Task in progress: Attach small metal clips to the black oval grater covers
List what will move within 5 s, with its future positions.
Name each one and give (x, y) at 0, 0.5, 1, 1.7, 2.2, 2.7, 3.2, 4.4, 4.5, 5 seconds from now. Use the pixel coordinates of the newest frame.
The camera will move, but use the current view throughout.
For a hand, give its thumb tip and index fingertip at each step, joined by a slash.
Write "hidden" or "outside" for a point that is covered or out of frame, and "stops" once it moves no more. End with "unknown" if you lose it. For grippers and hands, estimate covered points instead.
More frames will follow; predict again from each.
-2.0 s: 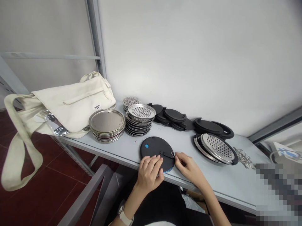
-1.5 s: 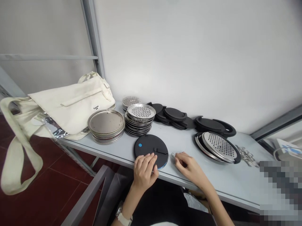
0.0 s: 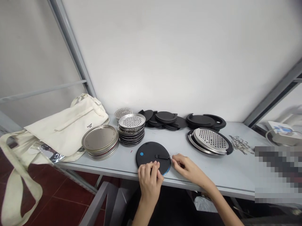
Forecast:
small metal clip: (170, 158) (175, 151) (175, 153) (172, 153) (174, 155) stops
left hand: (155, 168)/(160, 163) (154, 169)/(161, 162) (162, 167)/(166, 160) (159, 172)/(166, 167) stops
right hand: (172, 161)/(180, 169) (177, 152)/(180, 162) (178, 154)/(176, 158) (174, 153)/(178, 161) (176, 156)/(181, 164) (177, 158)/(183, 165) (178, 158)/(185, 165) (176, 158)/(182, 166) stops

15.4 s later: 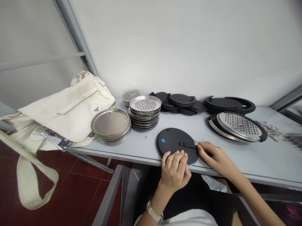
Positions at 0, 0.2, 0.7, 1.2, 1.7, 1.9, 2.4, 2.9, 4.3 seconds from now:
black round grater cover with blue sticker: (177, 147) (177, 148) (175, 145) (178, 133) (177, 129) (178, 128) (177, 129) (177, 130) (183, 135)
small metal clip: (195, 143) (195, 143) (196, 140) (198, 127) (272, 121) (268, 122) hidden hidden hidden
left hand: (186, 164)/(188, 155) (186, 165)/(188, 155) (184, 156)/(188, 154) (199, 149)/(200, 125) (188, 135)/(196, 125) (187, 129)/(194, 127) (176, 119)/(179, 114) (174, 115)/(175, 115) (179, 118)/(179, 118)
right hand: (197, 146)/(200, 155) (197, 148)/(198, 154) (198, 142)/(202, 151) (203, 129)/(205, 138) (272, 121)/(274, 129) (265, 122)/(267, 131) (287, 121)/(280, 127) (249, 116)/(240, 119) (203, 130)/(203, 127)

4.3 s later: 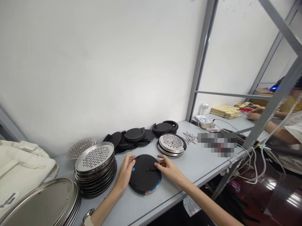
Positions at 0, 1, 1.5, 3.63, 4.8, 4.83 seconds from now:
black round grater cover with blue sticker: (145, 174) (174, 137) stops
plain silver metal plate: (42, 204) (42, 204) (42, 204) (127, 189) (142, 175) (142, 175)
left hand: (134, 160)/(135, 158) (135, 161)/(141, 163) (138, 163)/(143, 166) (125, 214)/(134, 204) (78, 143)/(78, 143) (73, 142)/(71, 142)
right hand: (155, 162)/(156, 158) (177, 144)/(169, 140) (172, 151)/(166, 144) (142, 148)/(141, 150) (145, 145)/(143, 149) (145, 146)/(143, 149)

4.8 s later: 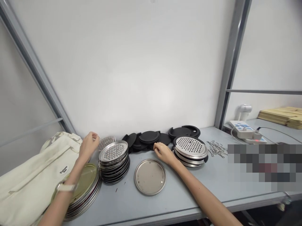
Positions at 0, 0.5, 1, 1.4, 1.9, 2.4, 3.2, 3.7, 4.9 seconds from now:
perforated metal grater disc: (107, 142) (106, 143) (100, 132) (138, 167) (151, 176) (149, 177) (148, 176) (149, 175) (150, 174)
left hand: (98, 138)/(98, 138) (100, 146)/(95, 151) (96, 129)/(93, 131) (131, 153)/(129, 152) (141, 172)/(141, 169) (139, 171)/(143, 169) (134, 165)/(139, 165) (135, 168)/(142, 164) (154, 188)/(147, 160)
right hand: (156, 149)/(155, 152) (156, 150)/(155, 153) (157, 151)/(155, 153) (157, 151)/(155, 153) (157, 151)/(155, 153) (156, 152)/(155, 154) (146, 178)/(142, 160) (144, 176)/(142, 158) (144, 167)/(143, 159)

